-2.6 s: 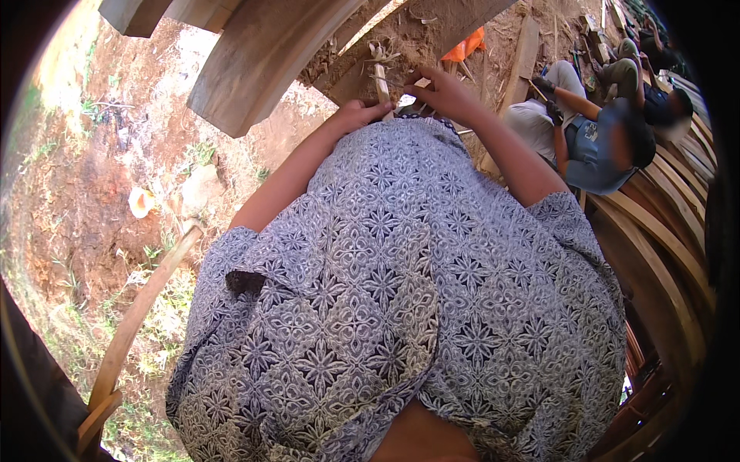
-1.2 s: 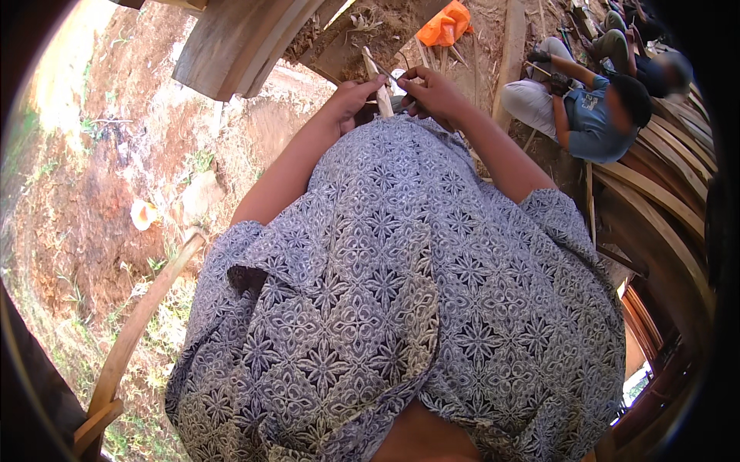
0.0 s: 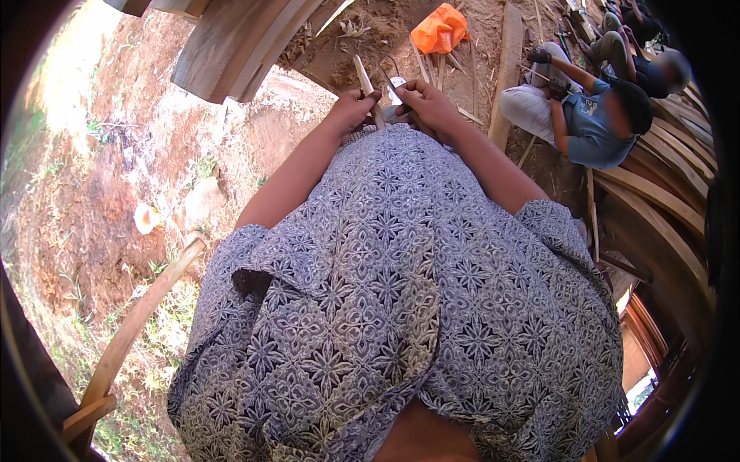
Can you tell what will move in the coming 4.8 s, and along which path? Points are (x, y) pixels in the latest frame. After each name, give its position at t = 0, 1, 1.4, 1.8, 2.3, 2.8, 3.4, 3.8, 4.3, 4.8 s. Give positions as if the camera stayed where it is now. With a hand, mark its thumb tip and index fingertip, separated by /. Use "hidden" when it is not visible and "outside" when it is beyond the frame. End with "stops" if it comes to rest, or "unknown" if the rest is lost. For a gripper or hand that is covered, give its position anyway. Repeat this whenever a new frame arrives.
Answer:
pale wooden stick: (369, 92) (344, 111) (334, 110) (339, 112) (344, 116) stops
small carving knife: (390, 83) (349, 96) (332, 101) (340, 99) (345, 101) (349, 103) stops
left hand: (384, 95)/(381, 105) (350, 107)/(360, 113) (332, 109)/(338, 120) (324, 112)/(319, 108) (328, 115)/(326, 112) (330, 117)/(329, 117) (332, 121)/(328, 119) (329, 124)/(328, 125) (328, 113)/(326, 113) (332, 120)/(328, 120)
right hand: (399, 92)/(398, 96) (355, 98)/(360, 94) (342, 99)/(352, 93) (349, 100)/(358, 90) (356, 101)/(360, 92) (359, 104)/(365, 95) (361, 108)/(368, 97) (357, 107)/(362, 98) (356, 102)/(367, 92) (357, 110)/(366, 95)

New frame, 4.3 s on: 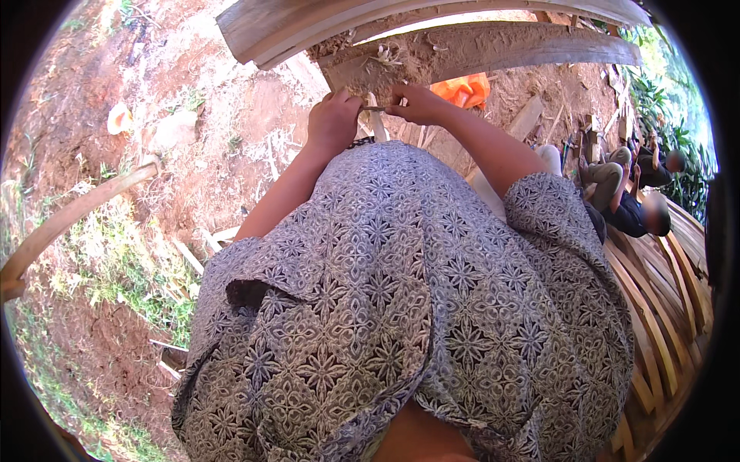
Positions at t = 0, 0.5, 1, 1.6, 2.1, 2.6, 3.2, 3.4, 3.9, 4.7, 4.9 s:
pale wooden stick: (376, 119) (374, 121) (378, 130) (379, 126) (378, 124) (379, 125) (377, 124) (375, 120) (372, 122) (342, 110) (349, 94)
left hand: (359, 109)/(357, 108) (359, 117)/(356, 116) (358, 120)/(358, 117) (360, 126)/(357, 120) (361, 107)/(361, 104) (359, 119)/(357, 116) (358, 107)/(353, 106) (358, 104)/(354, 102) (355, 110)/(352, 107) (342, 118)/(334, 92) (343, 98)/(343, 84)
right hand: (386, 113)/(399, 109) (384, 120)/(397, 111) (383, 119)/(399, 114) (386, 119)/(397, 114) (387, 114)/(399, 115) (388, 120)/(395, 116) (383, 114)/(391, 110) (379, 110)/(391, 111) (379, 115)/(387, 112) (368, 116)/(372, 107) (382, 132)/(379, 108)

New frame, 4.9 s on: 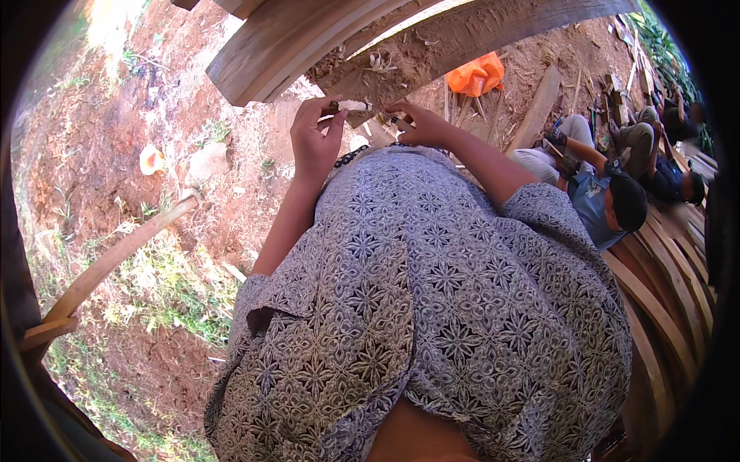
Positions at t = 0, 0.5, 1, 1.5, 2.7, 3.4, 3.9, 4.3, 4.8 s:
pale wooden stick: (349, 106) (360, 103) (358, 104) (381, 74) (394, 84) (388, 84) (388, 87) (389, 95) (391, 96)
small carving knife: (383, 114) (382, 116) (376, 107) (400, 97) (407, 106) (399, 101) (386, 91) (399, 110) (399, 116)
left hand: (344, 112)/(341, 97) (351, 106)/(353, 91) (343, 107)/(342, 96) (374, 74)/(375, 64) (383, 84)/(386, 72) (377, 82)/(380, 71) (377, 87)/(381, 77) (379, 94)/(378, 84) (381, 97)/(383, 85)
right hand: (396, 134)/(390, 111) (387, 131)/(388, 116) (381, 119)/(381, 103) (404, 112)/(408, 97) (399, 120)/(404, 107) (399, 114)/(400, 108) (392, 115)/(397, 100) (400, 125)/(403, 113) (402, 126)/(406, 115)

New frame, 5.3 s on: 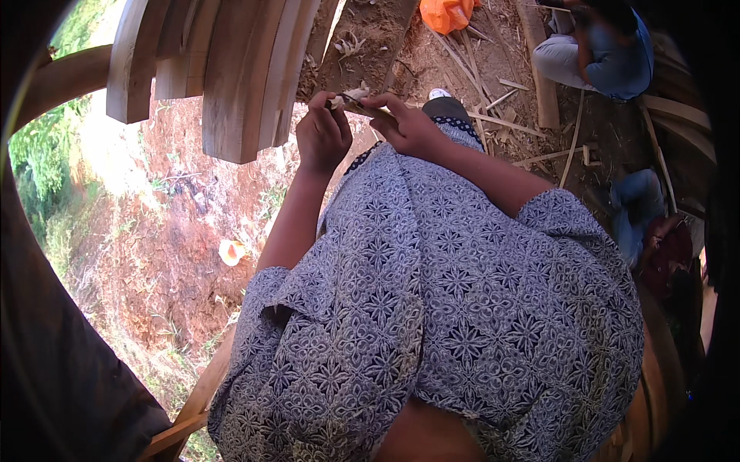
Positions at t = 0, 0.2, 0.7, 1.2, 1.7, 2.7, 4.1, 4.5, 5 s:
small carving knife: (356, 104) (386, 97) (386, 101) (384, 100) (379, 99) (360, 95) (389, 106) (388, 102) (384, 102)
left hand: (340, 104)/(331, 93) (339, 105)/(330, 93) (341, 103)/(333, 93) (340, 108)/(329, 98) (345, 108)/(336, 97) (341, 100)/(330, 89) (352, 114)/(345, 104) (355, 121)/(344, 110) (342, 108)/(331, 102)
right hand: (382, 119)/(379, 101) (395, 108)/(393, 94) (397, 111)/(393, 97) (388, 114)/(386, 98) (390, 115)/(388, 98) (373, 108)/(370, 94) (393, 119)/(392, 105) (391, 126)/(385, 110) (388, 115)/(384, 102)

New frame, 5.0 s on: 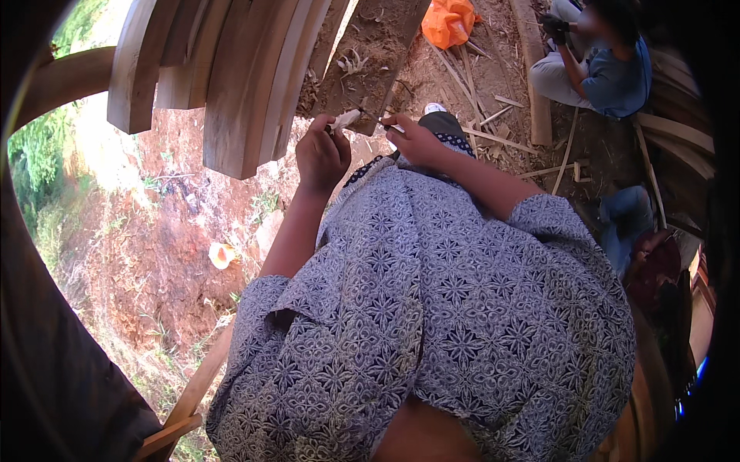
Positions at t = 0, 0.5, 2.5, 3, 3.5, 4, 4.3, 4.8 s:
pale wooden stick: (345, 120) (335, 120) (369, 134) (373, 125) (372, 125) (367, 129) (353, 121) (337, 111)
small carving knife: (379, 121) (371, 117) (373, 116) (386, 95) (386, 94) (384, 120) (377, 102) (373, 97)
left hand: (339, 129)/(330, 122) (327, 131)/(317, 121) (387, 146)/(385, 143) (392, 143)/(391, 142) (393, 144)/(392, 140) (384, 146)/(385, 142) (356, 118)/(362, 124) (324, 101)/(339, 110)
right hand: (383, 134)/(380, 121) (386, 132)/(383, 122) (386, 109)/(392, 100) (394, 94)/(408, 83) (394, 97)/(408, 85) (407, 125)/(394, 109) (402, 108)/(384, 97) (390, 101)/(375, 93)

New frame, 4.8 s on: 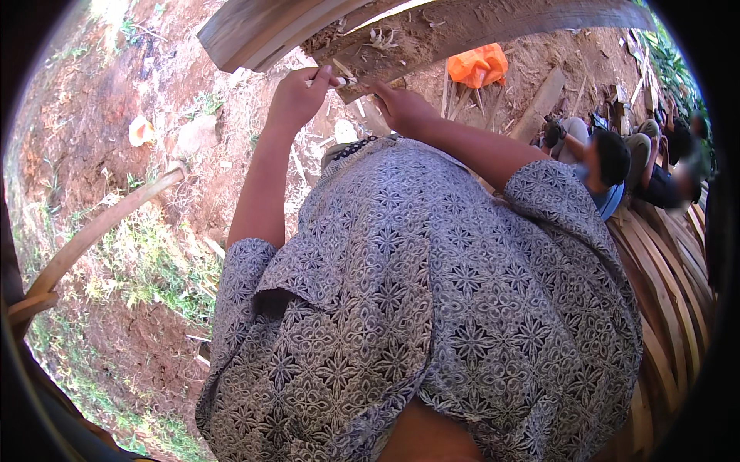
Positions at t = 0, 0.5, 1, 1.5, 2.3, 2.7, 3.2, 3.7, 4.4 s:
pale wooden stick: (332, 82) (325, 81) (327, 88) (328, 94) (330, 102) (333, 100) (328, 103) (335, 101) (350, 88)
small carving knife: (367, 89) (351, 86) (347, 99) (356, 93) (334, 93) (365, 100) (358, 99) (360, 102) (365, 110)
left hand: (329, 68)/(333, 82) (321, 68)/(324, 82) (325, 79)/(327, 91) (328, 92)/(326, 102) (331, 107)/(330, 110) (337, 99)/(336, 105) (332, 109)/(329, 116) (343, 116)/(336, 119) (348, 115)/(336, 112)
right hand: (377, 102)/(371, 87) (364, 101)/(359, 87) (354, 111)/(342, 89) (362, 102)/(356, 89) (359, 112)/(352, 100) (369, 110)/(364, 97) (365, 110)/(361, 99) (362, 112)/(358, 97) (365, 115)/(366, 98)

